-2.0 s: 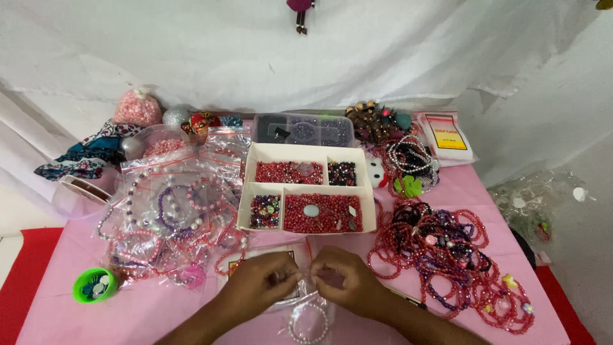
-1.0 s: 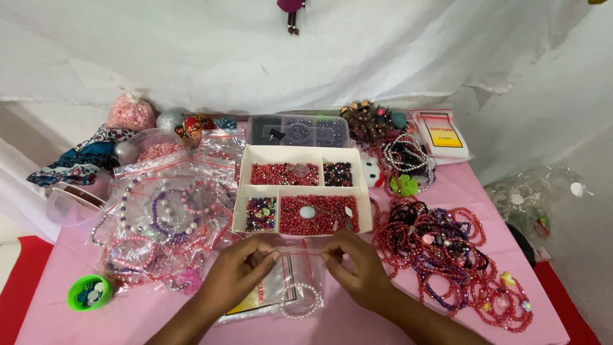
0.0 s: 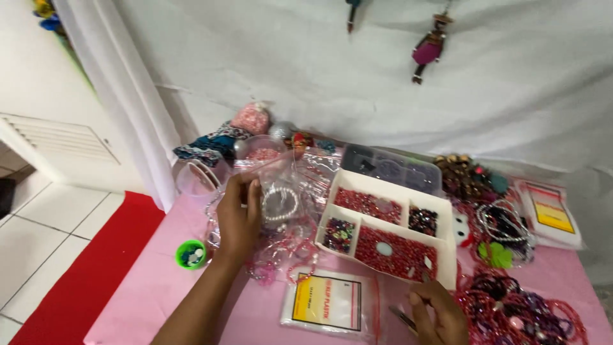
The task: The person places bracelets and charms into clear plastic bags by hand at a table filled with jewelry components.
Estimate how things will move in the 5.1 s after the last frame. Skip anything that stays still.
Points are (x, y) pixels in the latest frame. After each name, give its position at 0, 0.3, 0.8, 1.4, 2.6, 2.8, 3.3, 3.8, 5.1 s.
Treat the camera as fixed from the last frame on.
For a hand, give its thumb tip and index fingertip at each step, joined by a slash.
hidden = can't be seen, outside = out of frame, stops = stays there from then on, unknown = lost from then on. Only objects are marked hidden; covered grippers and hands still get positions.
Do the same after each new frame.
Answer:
small clear zip bag: hidden hidden hidden hidden (377, 298) (392, 296) (460, 273) (376, 303) (369, 328)
pack of zip bags with yellow label: (329, 303) (329, 303) (329, 303) (346, 302) (362, 301) (362, 301) (361, 307) (377, 316) (377, 316)
left hand: (255, 182)/(257, 180) (291, 203)/(282, 170) (336, 253)/(340, 231) outside/(372, 285) (358, 337)/(374, 276) (358, 338)/(372, 275) outside/(372, 289) (364, 306)/(377, 287) (367, 326)/(355, 323)
right hand: (414, 295)/(408, 297) (412, 293)/(405, 295) (401, 304)/(400, 308) (390, 309)/(379, 301) (397, 295)/(386, 288) (409, 288)/(405, 293) (487, 295)/(488, 273) (391, 308)/(381, 313) (371, 331)/(381, 344)

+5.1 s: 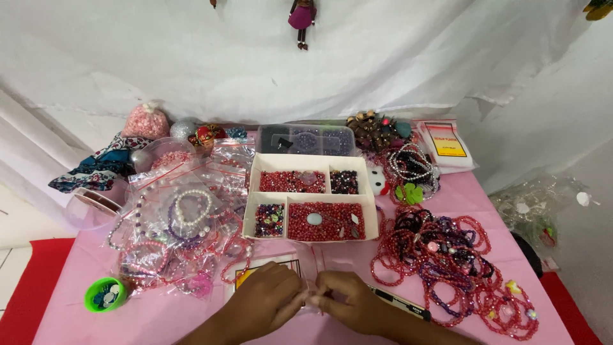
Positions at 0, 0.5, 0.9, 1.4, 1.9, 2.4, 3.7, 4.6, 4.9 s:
small clear zip bag: (308, 295) (305, 283) (299, 260) (304, 261) (300, 270) (295, 267) (303, 274) stops
black bead bracelet with pink charm: hidden hidden hidden hidden hidden hidden (471, 230) (454, 228) (461, 231)
left hand: (306, 294)/(296, 295) (301, 286)/(286, 293) (297, 284)/(280, 292) (306, 286)/(307, 276) (299, 283)/(305, 266) (288, 261)/(294, 258) (298, 280)/(301, 276) (298, 280)/(303, 269) (300, 282)/(305, 271)
right hand: (310, 298)/(323, 306) (327, 284)/(307, 281) (328, 283)/(323, 284) (320, 272)/(307, 260) (312, 298)/(300, 257) (385, 235)/(372, 224) (461, 234)/(457, 233) (453, 230)/(453, 231) (461, 232)/(450, 224)

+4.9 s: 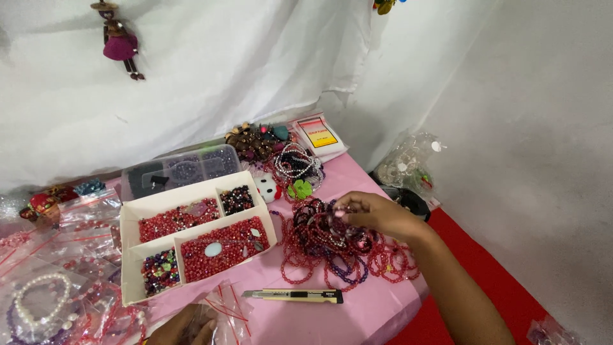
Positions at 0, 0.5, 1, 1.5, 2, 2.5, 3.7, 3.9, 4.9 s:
small clear zip bag: (218, 312) (221, 313) (202, 310) hidden hidden hidden (180, 317) stops
black bead bracelet with pink charm: (340, 215) (348, 226) (339, 203) (216, 312) (223, 296) (222, 303) (208, 337) (211, 338) (213, 344)
left hand: (217, 325)/(220, 311) (214, 324)/(215, 315) (193, 313)/(175, 288) (202, 328)/(214, 303) (189, 316)/(204, 301) (195, 322)/(200, 304) (197, 335)/(204, 322) (203, 335)/(209, 323) (209, 336)/(207, 329)
right hand: (339, 216)/(332, 212) (347, 234)/(342, 222) (344, 201)/(339, 211) (215, 302)/(213, 315) (243, 276)/(235, 274) (241, 286)/(232, 282) (228, 317)/(224, 325) (226, 322)/(221, 325) (225, 326)/(228, 332)

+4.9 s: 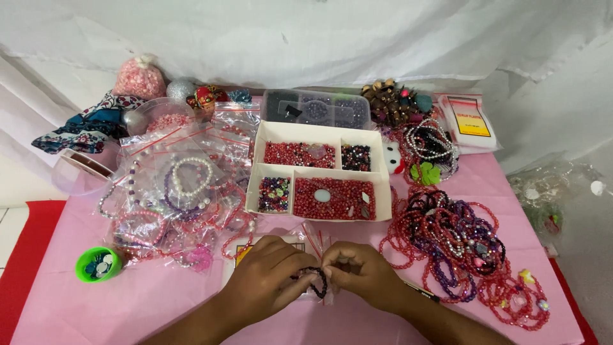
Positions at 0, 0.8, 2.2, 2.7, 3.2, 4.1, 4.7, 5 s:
black bead bracelet with pink charm: (312, 282) (316, 285) (361, 332) hidden hidden (350, 318) (351, 322) (355, 328)
left hand: (316, 274)/(315, 267) (310, 269)/(311, 272) (349, 312)/(352, 321) (339, 309)/(349, 315) (341, 303)/(354, 308) (334, 308)/(342, 295) (348, 311)/(343, 307) (347, 312)/(342, 314)
right hand: (323, 270)/(323, 277) (322, 275)/(324, 281) (380, 327)/(370, 334) (372, 312)/(366, 335) (388, 338)/(357, 334) (366, 330)/(361, 332) (361, 323)/(354, 319) (357, 322)/(355, 316)

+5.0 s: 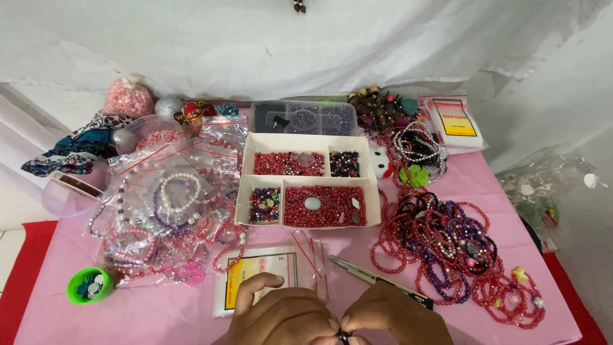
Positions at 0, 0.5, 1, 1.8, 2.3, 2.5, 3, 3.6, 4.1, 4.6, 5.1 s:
small clear zip bag: (287, 257) (287, 257) (287, 257) (287, 257) (287, 257) (287, 257) (287, 257) (293, 261) (300, 264) stops
black bead bracelet with pink charm: (343, 336) (343, 337) (342, 334) (330, 317) (302, 258) (299, 257) (349, 210) (328, 222) (325, 230) (326, 231) (319, 236)
left hand: (333, 321)/(330, 322) (327, 326)/(333, 337) (322, 326)/(331, 328) (305, 291)/(310, 311) (299, 254)/(312, 251) (287, 241)/(299, 241) (288, 255)/(290, 234) (291, 262)/(290, 235) (297, 246)/(301, 247) (297, 246)/(302, 248) (297, 244)/(303, 243)
right hand: (346, 330)/(343, 324) (351, 327)/(344, 333) (350, 322)/(343, 326) (342, 302)/(343, 312) (331, 250)/(315, 254) (304, 270)/(294, 242) (359, 214)/(348, 206) (341, 222)/(330, 212) (342, 227)/(329, 219) (346, 226)/(333, 215) (337, 230)/(327, 220)

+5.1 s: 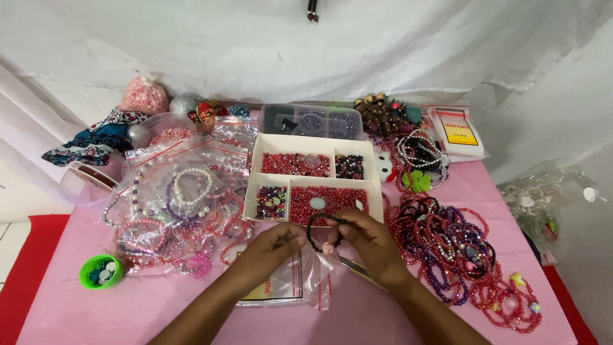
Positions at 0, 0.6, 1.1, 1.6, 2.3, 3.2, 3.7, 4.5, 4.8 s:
black bead bracelet with pink charm: (325, 233) (325, 229) (332, 232) (324, 226) (321, 227) (327, 242) (317, 256) (310, 251) (307, 248)
left hand: (303, 240)/(308, 239) (301, 237)/(303, 238) (319, 264)/(307, 259) (304, 238)/(312, 241) (307, 240)/(317, 238) (318, 255)/(318, 247) (321, 264)/(325, 257) (312, 246)/(322, 241) (307, 240)/(317, 239)
right hand: (343, 228)/(333, 218) (333, 229)/(330, 217) (337, 225)/(339, 226) (334, 231)/(338, 227) (323, 237)/(324, 237) (337, 226)/(331, 219) (325, 242)/(315, 236) (324, 240)/(317, 241) (327, 240)/(317, 234)

